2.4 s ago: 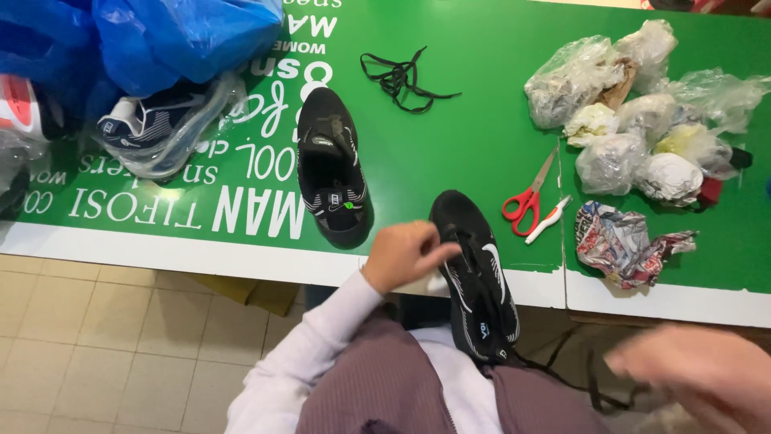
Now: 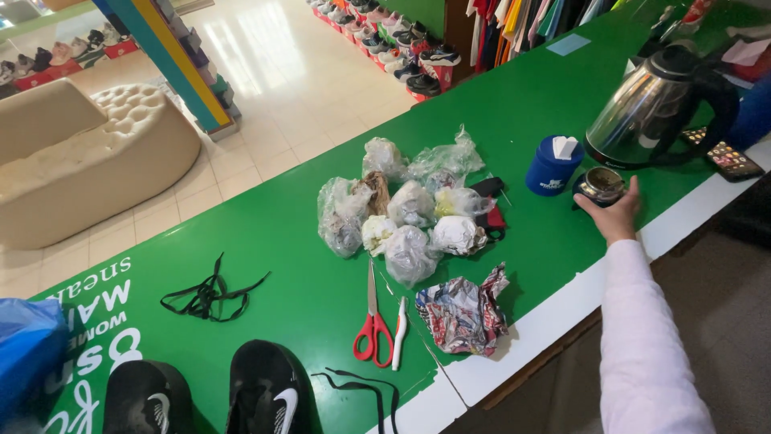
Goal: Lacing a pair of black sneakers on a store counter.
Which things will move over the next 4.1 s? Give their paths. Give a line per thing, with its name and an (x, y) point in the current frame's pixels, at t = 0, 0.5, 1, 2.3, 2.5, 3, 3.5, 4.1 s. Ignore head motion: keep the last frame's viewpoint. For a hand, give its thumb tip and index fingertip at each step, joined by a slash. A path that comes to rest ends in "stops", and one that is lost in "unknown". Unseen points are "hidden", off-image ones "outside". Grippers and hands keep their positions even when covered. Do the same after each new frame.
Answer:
metal mate cup with straw: (600, 189) (603, 205) (515, 264) outside outside outside (392, 411) (452, 335)
crumpled printed paper: (463, 313) (463, 313) (463, 313) (463, 313) (463, 313) (463, 313) (463, 313) (460, 288)
right hand: (578, 201)/(634, 176) (576, 216)/(623, 194) (496, 289)/(537, 234) outside outside outside outside/(413, 358) (445, 346)/(477, 310)

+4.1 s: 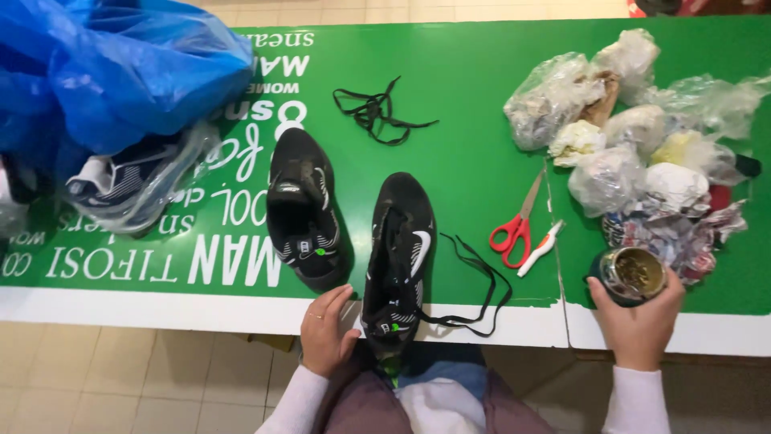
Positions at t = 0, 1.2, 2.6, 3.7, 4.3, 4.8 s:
black shoelace: (484, 289) (444, 319) (438, 324) hidden (459, 277) (472, 258)
crumpled printed paper: (670, 237) (647, 259) stops
left hand: (364, 329)/(349, 289) (391, 249)/(398, 241) (375, 300)/(387, 284) outside/(602, 433) (392, 260)/(374, 237) (360, 262)/(371, 236)
right hand: (592, 282)/(660, 268) (409, 268)/(411, 251) (459, 337)/(448, 331) unknown

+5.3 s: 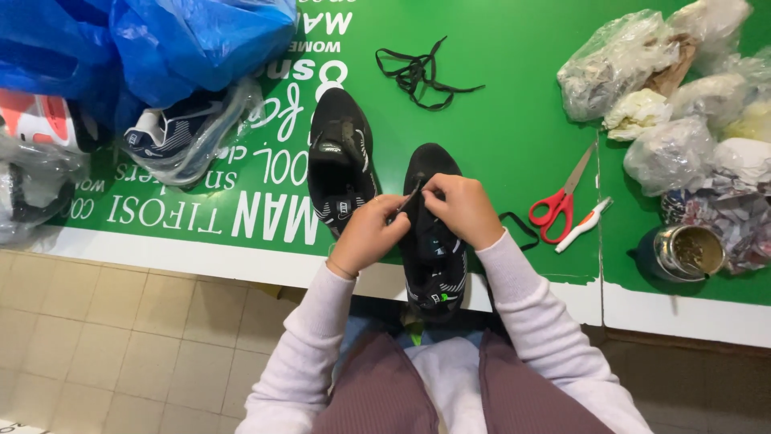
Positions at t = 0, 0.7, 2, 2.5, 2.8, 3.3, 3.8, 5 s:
black sneaker with white swoosh: (434, 231) (432, 238) (431, 236) (426, 241) (426, 241) (417, 245) (417, 246) (293, 318)
black shoelace: (516, 223) (522, 227) (515, 209) (499, 201) (248, 228) (206, 267) (349, 231) (305, 248)
left hand: (404, 221)/(412, 200) (420, 229)/(416, 201) (406, 177)/(396, 186) (387, 178)/(384, 196) (93, 260)/(115, 297) outside/(24, 369) (325, 243)/(323, 233) (441, 282)/(432, 244)
right hand: (427, 198)/(430, 197) (436, 197)/(435, 181) (446, 232)/(457, 183) (446, 237)/(454, 177) (448, 235)/(459, 179) (441, 235)/(454, 184) (440, 207)/(445, 204) (433, 273)/(421, 256)

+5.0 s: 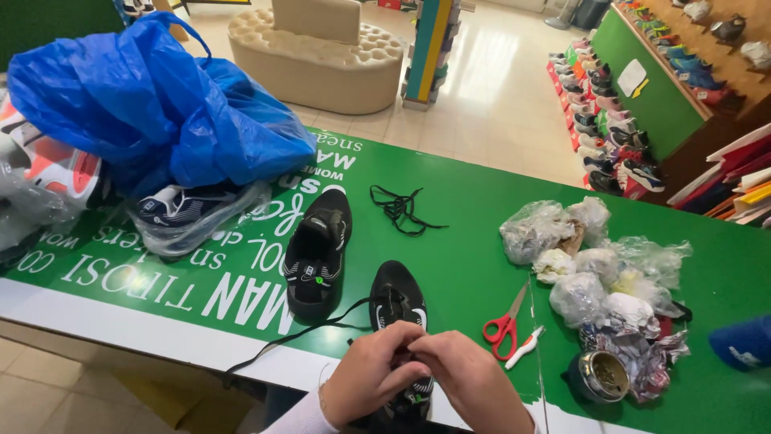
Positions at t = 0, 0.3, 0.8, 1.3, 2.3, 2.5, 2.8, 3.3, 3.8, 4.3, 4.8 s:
black sneaker with white swoosh: (398, 316) (398, 316) (398, 316) (398, 316) (390, 340) stops
black shoelace: (316, 328) (323, 324) (310, 328) (289, 337) (282, 347) (281, 343) (284, 344) (283, 345) (287, 342) (289, 337) (290, 334)
left hand: (428, 374)/(422, 340) (402, 348)/(400, 340) (404, 343)/(408, 340) (398, 325)/(401, 316) (391, 307)/(382, 309) (394, 305)/(386, 306) (400, 300)/(396, 302) (397, 301)/(395, 303) (400, 308)/(398, 309) stops
right hand: (423, 365)/(415, 348) (454, 350)/(447, 334) (429, 353)/(423, 335) (429, 327)/(421, 307) (413, 315)/(423, 319) (418, 312)/(421, 315) (422, 313)/(420, 312) (423, 312)/(419, 311) (420, 312)/(418, 312) (421, 311)/(420, 313) (408, 329)/(415, 308)

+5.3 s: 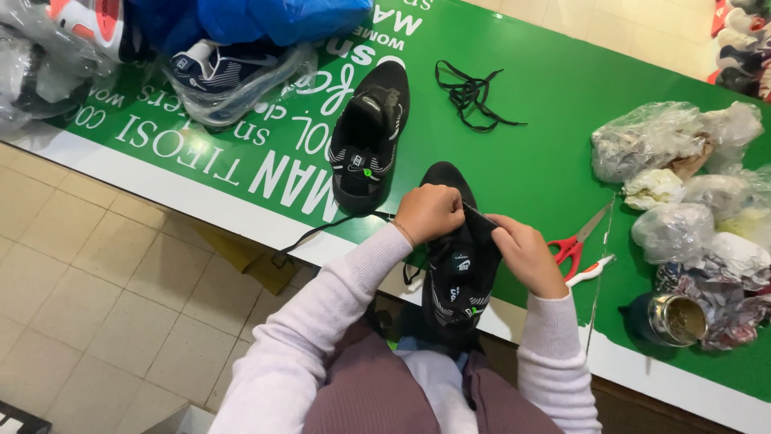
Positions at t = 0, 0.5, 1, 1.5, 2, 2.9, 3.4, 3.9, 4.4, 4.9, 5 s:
black sneaker with white swoosh: (457, 251) (455, 249) (460, 254) (485, 254) (506, 257) (501, 248) (488, 249) (484, 252) (484, 255) stops
black shoelace: (335, 223) (337, 223) (490, 206) (583, 219) (633, 247) (532, 217) (493, 205) (488, 208) (489, 221) (497, 219) (495, 216)
white pen-shaped tool: (590, 270) (590, 270) (590, 270) (598, 275) (607, 280) stops
red-handled scissors: (576, 241) (576, 241) (576, 241) (576, 241) (597, 250) stops
left hand: (457, 215)/(450, 215) (459, 211)/(455, 211) (465, 212)/(466, 191) (440, 263)/(432, 209) (480, 261)/(490, 199) (477, 260)/(492, 204) (471, 223)/(482, 210) (469, 225)/(475, 215) (484, 242)/(481, 222) (492, 230)/(481, 223) (490, 221)/(477, 221)
right hand: (497, 236)/(480, 219) (483, 217)/(475, 208) (512, 206)/(506, 203) (659, 210)/(653, 201) outside unknown

